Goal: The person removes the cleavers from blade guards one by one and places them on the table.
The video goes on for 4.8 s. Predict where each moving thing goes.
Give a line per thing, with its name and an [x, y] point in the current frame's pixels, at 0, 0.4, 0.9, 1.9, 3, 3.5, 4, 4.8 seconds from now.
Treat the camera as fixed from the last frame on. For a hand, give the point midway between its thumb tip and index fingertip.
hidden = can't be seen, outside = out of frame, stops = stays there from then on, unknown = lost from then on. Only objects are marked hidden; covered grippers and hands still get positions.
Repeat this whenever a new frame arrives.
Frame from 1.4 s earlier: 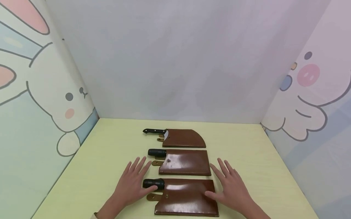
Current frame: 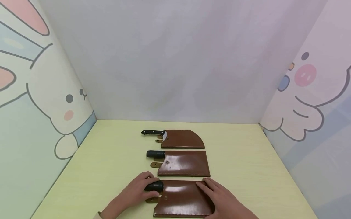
wide black-handled cleaver: [156, 186] [156, 187] [156, 186] [155, 180] [156, 176] stops
large brown leather blade guard: [185, 199] [185, 199] [185, 199] [184, 193] [185, 189] [188, 189] stops
left hand: [159, 191] [159, 192] [159, 191] [157, 184] [157, 181] stops
right hand: [199, 203] [198, 203] [197, 204] [200, 197] [203, 193] [206, 193] stops

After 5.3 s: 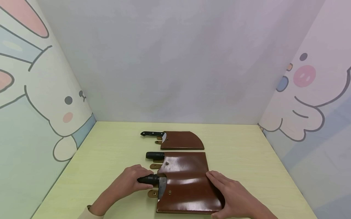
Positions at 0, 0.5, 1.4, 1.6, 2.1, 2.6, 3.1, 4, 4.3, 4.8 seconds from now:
wide black-handled cleaver: [157, 181] [156, 181] [158, 184] [158, 185] [157, 186] [155, 188] [155, 188] [153, 189] [152, 189] [150, 189]
large brown leather blade guard: [190, 193] [189, 193] [191, 194] [191, 195] [191, 195] [193, 195] [195, 194] [201, 194] [202, 194] [204, 194]
left hand: [153, 184] [152, 185] [149, 185] [148, 186] [146, 186] [144, 186] [142, 185] [138, 185] [137, 186] [134, 185]
right hand: [209, 197] [208, 197] [209, 197] [209, 198] [209, 197] [211, 198] [213, 197] [218, 197] [220, 197] [221, 196]

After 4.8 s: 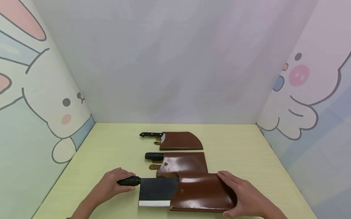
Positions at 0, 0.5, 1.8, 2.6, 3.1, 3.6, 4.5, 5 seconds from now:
wide black-handled cleaver: [150, 189] [147, 191] [140, 193] [131, 196] stops
large brown leather blade guard: [203, 193] [205, 194] [215, 194] [224, 198] [228, 200] stops
left hand: [134, 186] [131, 187] [119, 190] [110, 193] [109, 194] [110, 192] [112, 191] [120, 174]
right hand: [220, 195] [220, 196] [232, 197] [243, 203] [246, 203] [244, 204] [242, 195] [237, 183]

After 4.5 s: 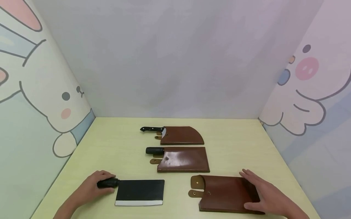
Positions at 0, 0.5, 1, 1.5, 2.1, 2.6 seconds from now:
left hand: [113, 185] [121, 168] [136, 157] [147, 151] [155, 151] [157, 152]
right hand: [243, 191] [238, 178] [227, 171] [216, 164] [204, 162] [199, 163]

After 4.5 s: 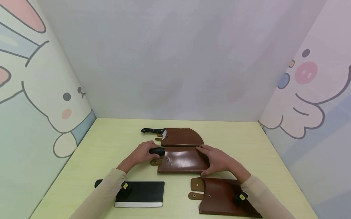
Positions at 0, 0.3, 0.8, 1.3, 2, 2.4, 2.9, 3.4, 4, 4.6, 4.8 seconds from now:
left hand: [159, 155] [158, 153] [157, 150] [157, 150] [156, 150] [155, 151] [155, 153] [154, 153] [152, 152] [151, 151] [150, 150]

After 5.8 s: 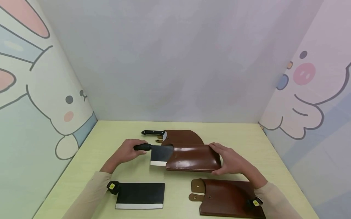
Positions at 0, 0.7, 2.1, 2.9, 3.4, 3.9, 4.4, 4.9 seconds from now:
black-handled cleaver: [157, 153] [155, 154] [153, 153] [151, 154] [149, 154] [144, 154] [141, 156] [138, 158]
rectangular brown leather blade guard: [194, 158] [195, 158] [200, 157] [202, 158] [204, 158] [207, 159] [213, 160] [217, 160]
left hand: [146, 150] [142, 150] [137, 149] [134, 150] [131, 150] [126, 151] [122, 153] [120, 155]
right hand: [211, 160] [213, 160] [218, 159] [220, 160] [222, 161] [227, 162] [232, 163] [237, 163]

